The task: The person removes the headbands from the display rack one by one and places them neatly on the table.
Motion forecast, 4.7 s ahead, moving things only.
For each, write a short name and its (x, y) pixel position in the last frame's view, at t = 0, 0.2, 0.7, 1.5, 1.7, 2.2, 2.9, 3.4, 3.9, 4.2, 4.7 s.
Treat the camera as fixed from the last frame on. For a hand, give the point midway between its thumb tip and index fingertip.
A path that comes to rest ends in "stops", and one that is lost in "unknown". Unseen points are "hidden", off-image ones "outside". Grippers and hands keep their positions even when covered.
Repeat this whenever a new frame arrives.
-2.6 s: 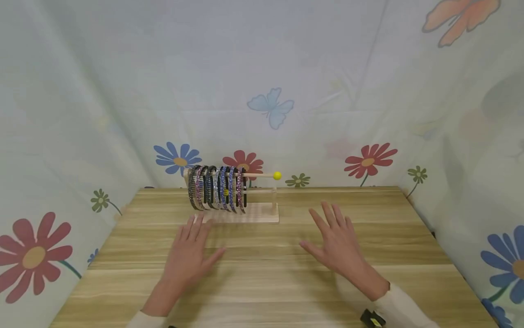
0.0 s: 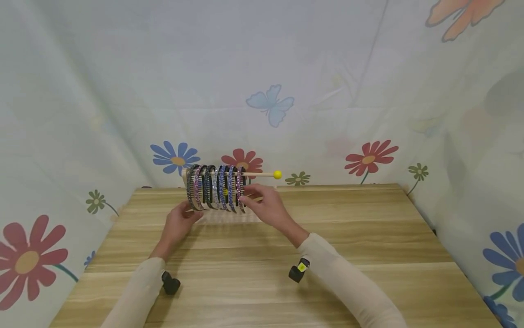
pink rhinestone headband: (241, 188) (241, 188) (240, 187) (244, 188) (244, 186) (247, 176) (253, 167) (264, 162) (278, 164) (290, 165) (313, 169)
right hand: (237, 193) (236, 193) (234, 193) (237, 194) (239, 192) (243, 187) (249, 180) (257, 175) (267, 172) (277, 170) (297, 169)

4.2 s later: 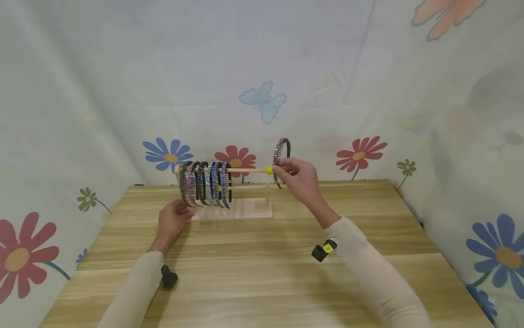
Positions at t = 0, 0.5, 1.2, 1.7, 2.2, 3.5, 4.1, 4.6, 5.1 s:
pink rhinestone headband: (282, 161) (304, 165) (338, 174) (360, 174) (373, 179) (386, 198) (382, 202) (381, 204) (380, 205)
right hand: (269, 167) (289, 166) (318, 173) (338, 171) (349, 174) (360, 193) (358, 197) stops

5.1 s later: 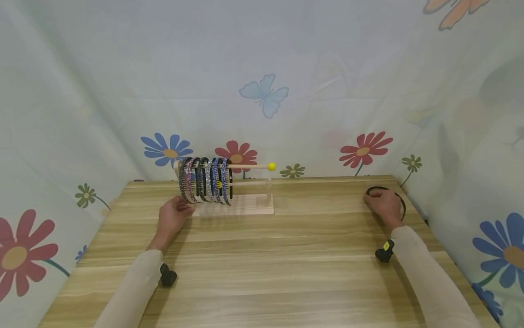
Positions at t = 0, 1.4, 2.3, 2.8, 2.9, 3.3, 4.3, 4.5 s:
right hand: (358, 195) (339, 178) (296, 170) (270, 172) (264, 174) (247, 179) (222, 185) (221, 185)

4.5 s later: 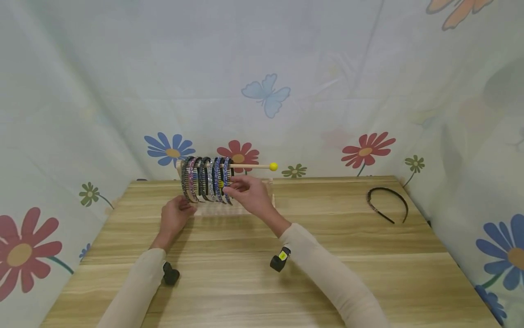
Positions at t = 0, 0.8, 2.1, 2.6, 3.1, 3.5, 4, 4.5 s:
blue rhinestone headband: (228, 180) (229, 180) (240, 164) (246, 160) (257, 156) (267, 155) (283, 155) (300, 159)
right hand: (223, 184) (223, 184) (234, 174) (240, 170) (250, 165) (258, 163) (269, 163) (282, 164)

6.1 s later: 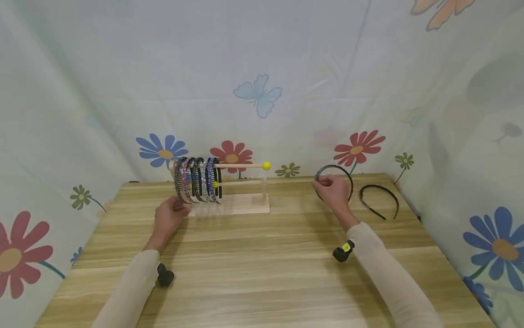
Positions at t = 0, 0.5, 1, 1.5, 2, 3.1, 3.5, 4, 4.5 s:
blue rhinestone headband: (334, 184) (337, 190) (337, 193) (336, 196) stops
right hand: (308, 181) (312, 187) (313, 191) (313, 192) (312, 192) (311, 193) (313, 190) (307, 177) (293, 172)

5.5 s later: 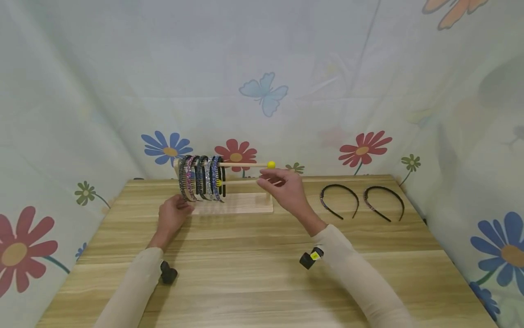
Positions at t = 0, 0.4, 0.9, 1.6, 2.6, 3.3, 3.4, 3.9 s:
blue rhinestone headband: (218, 178) (218, 178) (218, 178) (218, 179) (218, 178) (220, 175) (222, 173) (229, 169)
right hand: (254, 177) (237, 181) (224, 181) (213, 183) (211, 184) (217, 181) (218, 181) (224, 177)

